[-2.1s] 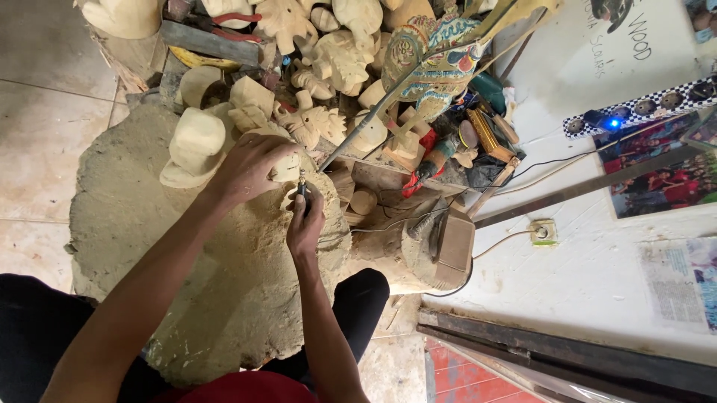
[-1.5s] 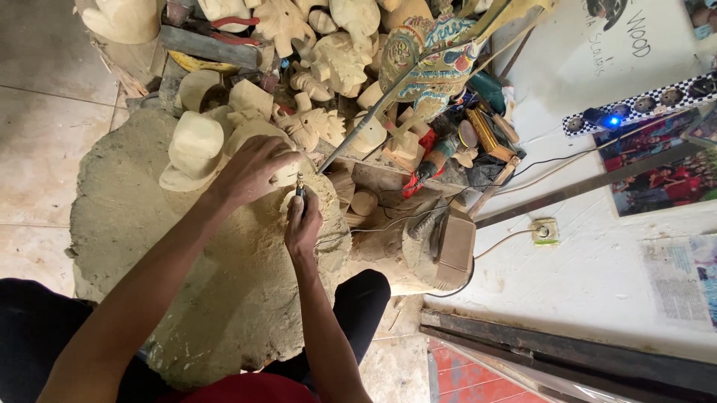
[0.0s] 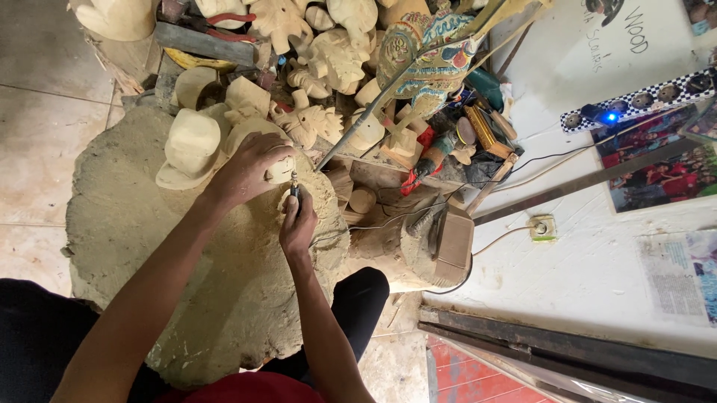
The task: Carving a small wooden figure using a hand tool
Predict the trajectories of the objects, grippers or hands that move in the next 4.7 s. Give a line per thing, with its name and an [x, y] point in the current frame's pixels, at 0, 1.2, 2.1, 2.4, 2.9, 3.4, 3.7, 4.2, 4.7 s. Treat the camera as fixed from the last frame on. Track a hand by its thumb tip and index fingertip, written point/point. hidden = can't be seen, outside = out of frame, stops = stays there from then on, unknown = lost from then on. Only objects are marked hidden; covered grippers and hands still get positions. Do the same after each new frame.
left hand: [286, 179]/[298, 153] [281, 179]/[297, 153] [284, 175]/[296, 149] [285, 174]/[301, 148] [285, 174]/[302, 136] [277, 173]/[286, 136] [278, 175]/[293, 144] [285, 171]/[300, 145] [286, 174]/[300, 145]

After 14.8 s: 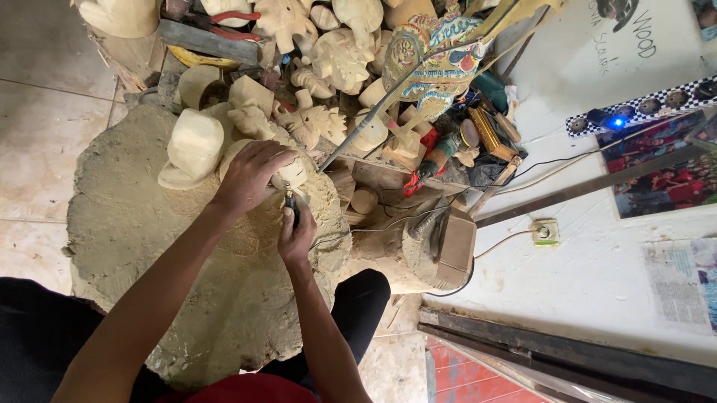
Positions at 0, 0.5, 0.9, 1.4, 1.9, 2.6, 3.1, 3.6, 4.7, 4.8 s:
left hand: [288, 182]/[297, 155] [284, 180]/[296, 154] [285, 181]/[297, 153] [286, 179]/[294, 153] [277, 185]/[293, 137] [286, 189]/[285, 136] [282, 192]/[276, 143] [278, 197]/[288, 146] [280, 194]/[283, 144] [279, 197]/[281, 144]
right hand: [289, 209]/[291, 197] [303, 201]/[295, 199] [302, 202]/[297, 194] [297, 206]/[297, 197] [296, 206]/[293, 198] [303, 208]/[302, 195] [295, 207]/[294, 198] stops

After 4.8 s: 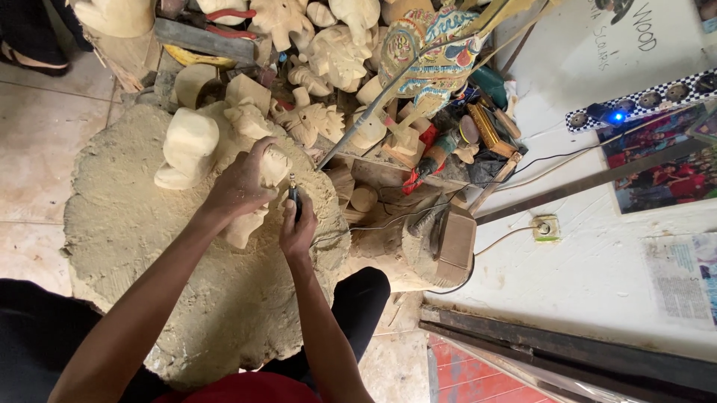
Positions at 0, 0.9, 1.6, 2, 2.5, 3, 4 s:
small pale wooden figure: [270, 171] [285, 177] [287, 177] [287, 174] [284, 179] [282, 169] [276, 174]
left hand: [276, 196]/[277, 142] [280, 189]/[301, 153] [283, 190]/[299, 153] [286, 187]/[295, 148] [294, 194]/[291, 153] [284, 182]/[283, 144] [279, 185]/[280, 146]

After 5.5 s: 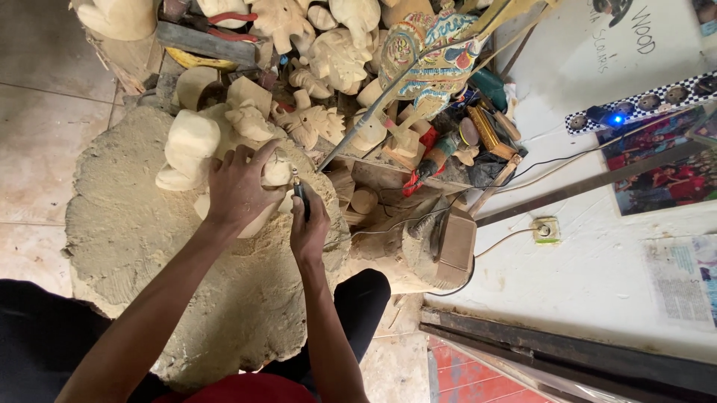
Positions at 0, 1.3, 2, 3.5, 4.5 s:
left hand: [279, 188]/[275, 139] [291, 197]/[288, 145] stops

